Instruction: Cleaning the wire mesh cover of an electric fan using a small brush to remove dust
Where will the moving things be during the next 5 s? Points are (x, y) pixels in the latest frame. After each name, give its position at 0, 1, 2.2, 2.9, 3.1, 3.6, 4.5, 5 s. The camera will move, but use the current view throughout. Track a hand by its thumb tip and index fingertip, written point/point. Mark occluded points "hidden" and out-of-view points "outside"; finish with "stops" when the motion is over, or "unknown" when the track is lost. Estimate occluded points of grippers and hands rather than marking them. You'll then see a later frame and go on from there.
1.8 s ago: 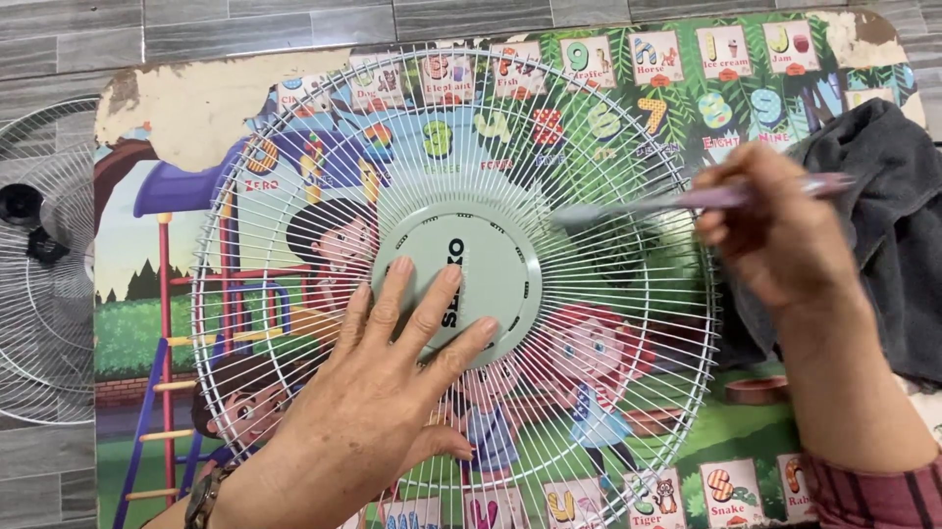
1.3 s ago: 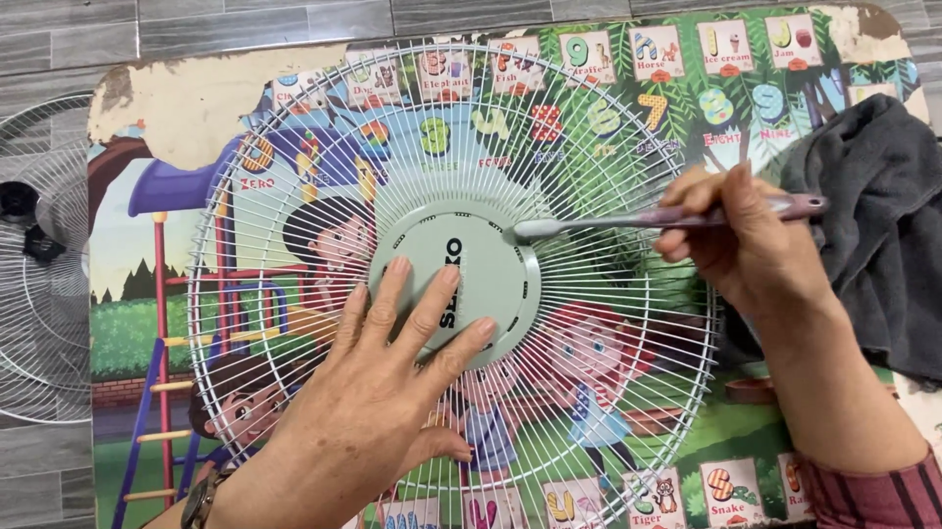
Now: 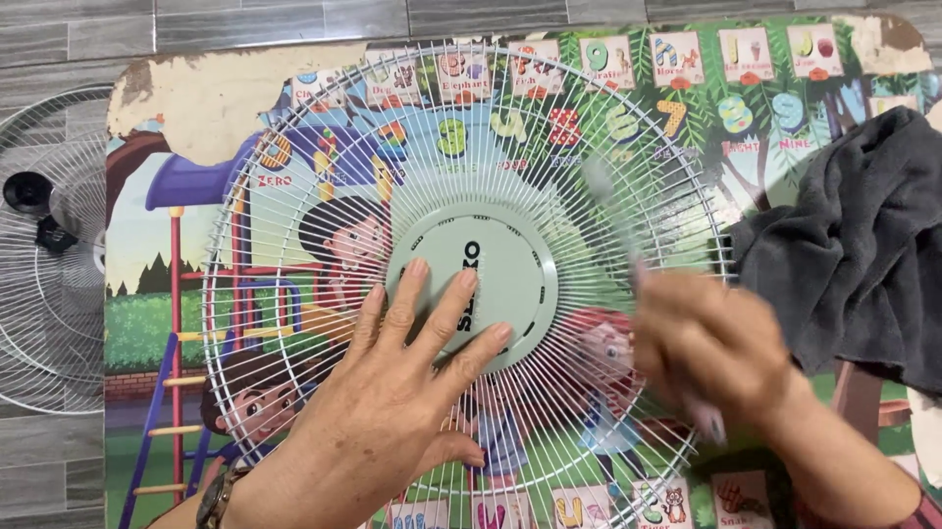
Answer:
pink and grey toothbrush: (655, 298) (608, 284) (586, 243) (569, 250) (574, 259) (585, 327) (523, 226) (461, 232)
left hand: (489, 459)/(505, 332) (496, 474)/(506, 340) (495, 477)/(508, 342) (501, 483)/(511, 346) (498, 478)/(507, 346) (502, 480)/(507, 344) stops
right hand: (634, 338)/(640, 324) (602, 322)/(607, 316) (587, 296)/(582, 252) (573, 291)/(555, 254) (576, 298)/(558, 260) (590, 353)/(567, 324) (524, 261)/(506, 226) (472, 290)/(453, 245)

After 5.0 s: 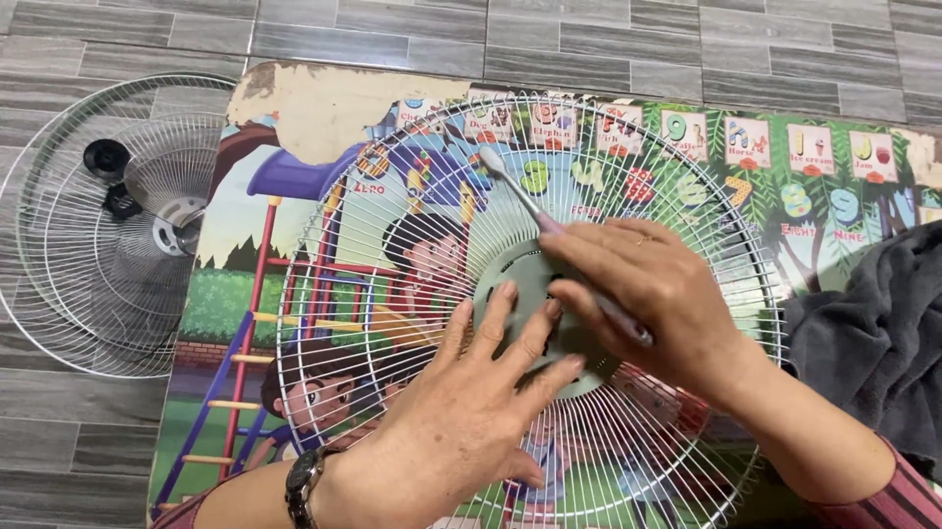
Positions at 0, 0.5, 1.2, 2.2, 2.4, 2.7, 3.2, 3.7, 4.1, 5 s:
pink and grey toothbrush: (561, 241) (591, 234) (621, 335) (618, 311) (616, 315) (593, 284) (557, 259) (509, 263) (563, 294) (640, 339)
left hand: (548, 485)/(579, 354) (551, 492)/(580, 357) (551, 486)/(586, 349) (558, 489)/(585, 353) (555, 490)/(583, 354) (557, 495)/(586, 353) (558, 492)/(582, 359) (560, 492)/(578, 365) (563, 477)/(568, 371) (551, 437)/(577, 384)
right hand: (563, 294)/(551, 251) (583, 269)/(578, 246) (621, 333)/(590, 327) (626, 322)/(596, 313) (628, 318)/(595, 313) (603, 295)/(585, 299) (568, 282)/(545, 268) (527, 306)/(499, 272) (572, 313)/(538, 295) (654, 336)/(614, 359)

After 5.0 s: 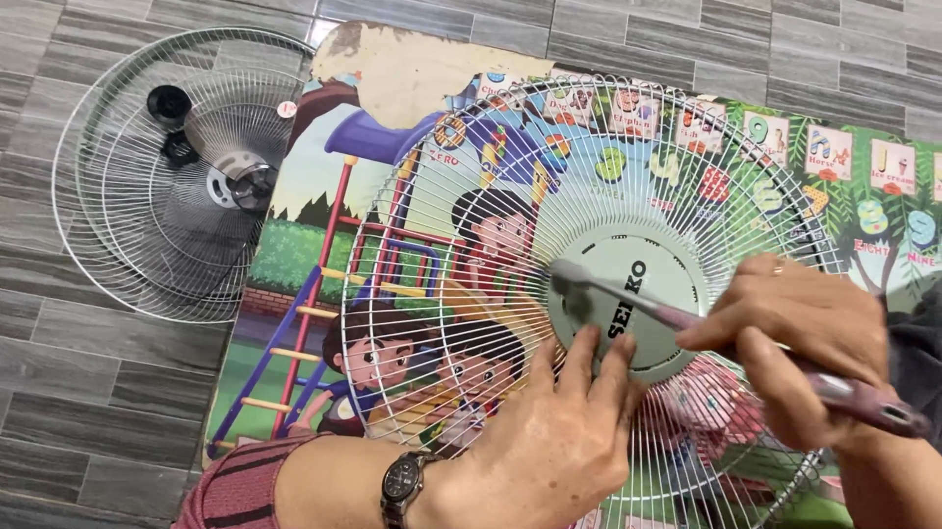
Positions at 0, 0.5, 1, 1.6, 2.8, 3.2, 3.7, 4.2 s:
pink and grey toothbrush: (714, 335) (714, 326) (651, 310) (692, 321) (618, 398) (637, 435) (573, 450) (613, 432)
left hand: (599, 424)/(630, 375) (598, 418)/(617, 372) (598, 421)/(611, 382) (611, 426)/(621, 389) (575, 470)/(591, 458) (563, 409)/(592, 371) (537, 375)/(586, 308) (563, 505)/(583, 469)
right hand: (730, 333)/(683, 352) (717, 334)/(679, 347) (668, 318)/(631, 333) (706, 316)/(667, 340) (639, 440)/(613, 405) (650, 481)/(634, 449) (582, 493)/(567, 475) (591, 473)/(615, 439)

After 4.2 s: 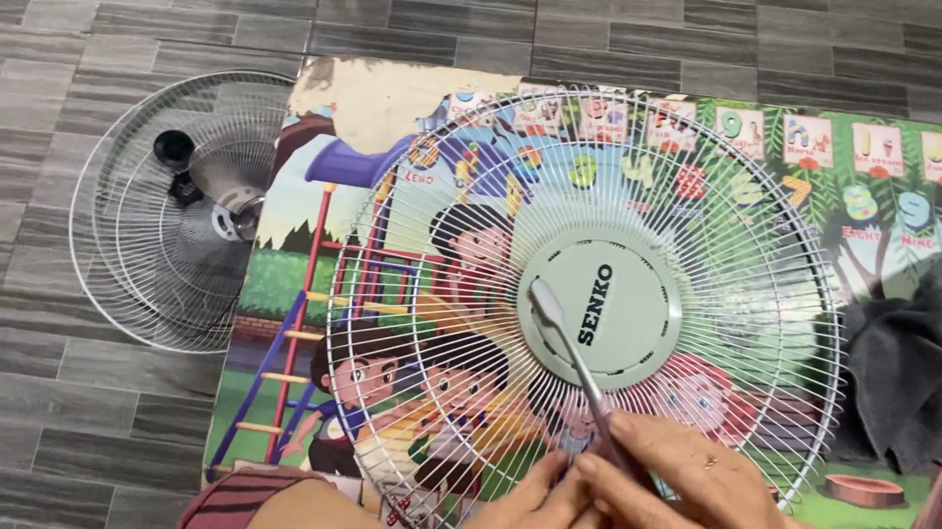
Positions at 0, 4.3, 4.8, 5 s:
pink and grey toothbrush: (612, 438) (563, 440) (551, 468) (588, 439)
left hand: (584, 515)/(603, 478) (576, 512)/(583, 475) (559, 500)/(590, 473) (551, 492)/(581, 464)
right hand: (593, 481)/(613, 445) (579, 498)/(564, 444) (565, 518)/(558, 465) (586, 501)/(591, 446)

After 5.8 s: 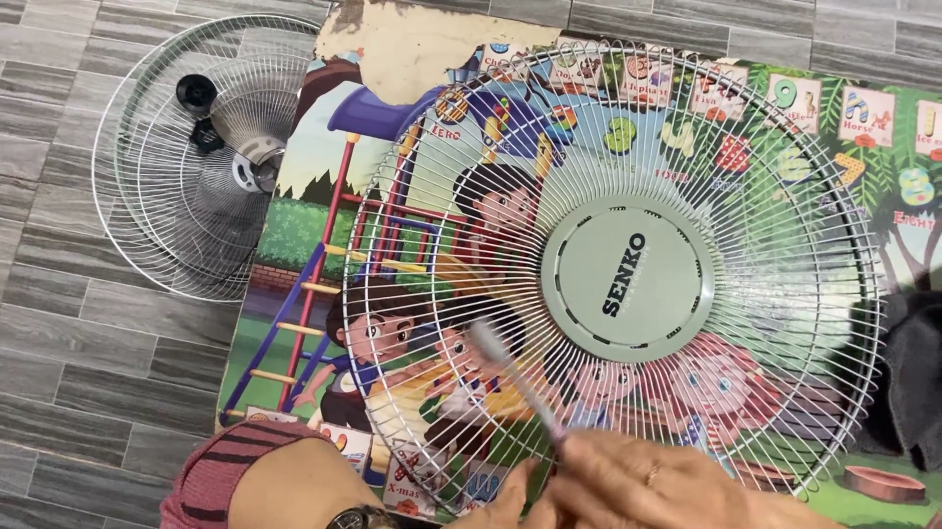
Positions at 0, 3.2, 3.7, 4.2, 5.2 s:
pink and grey toothbrush: (568, 450) (873, 300) (847, 315) (938, 284) (849, 267)
right hand: (568, 485)/(561, 466) (938, 360)/(853, 348) (922, 376)/(832, 364) outside (921, 226)/(924, 253)

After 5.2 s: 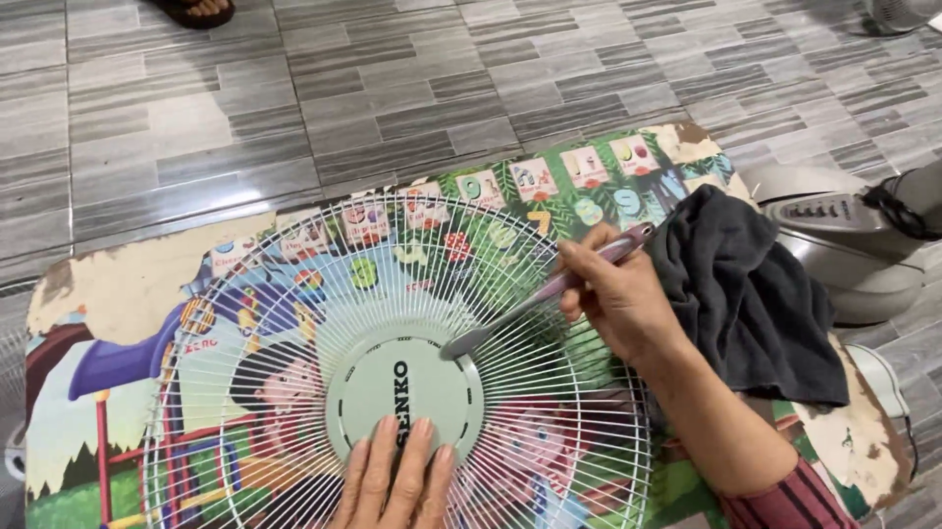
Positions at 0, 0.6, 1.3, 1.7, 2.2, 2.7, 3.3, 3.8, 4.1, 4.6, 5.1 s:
pink and grey toothbrush: (553, 291) (617, 225) (581, 260) (582, 265) (568, 275) (572, 274) (648, 235) (622, 252) (594, 269) (585, 277) (567, 283)
left hand: (440, 479)/(450, 451) (482, 524)/(455, 444) (475, 523)/(452, 442) (476, 525)/(453, 442) (474, 522)/(450, 439) (473, 518)/(452, 439) (474, 521)/(450, 439) (475, 517)/(451, 439) (476, 521)/(451, 439) (475, 515)/(450, 433) (472, 512)/(449, 433)
right hand: (572, 247)/(586, 262) (645, 191)/(654, 208) (591, 222)/(594, 228) (616, 214)/(608, 228) (606, 218)/(591, 240) (597, 214)/(584, 234) (661, 184)/(662, 200) (631, 194)/(630, 212) (616, 211)/(602, 242) (605, 208)/(592, 242) (580, 228)/(573, 262)

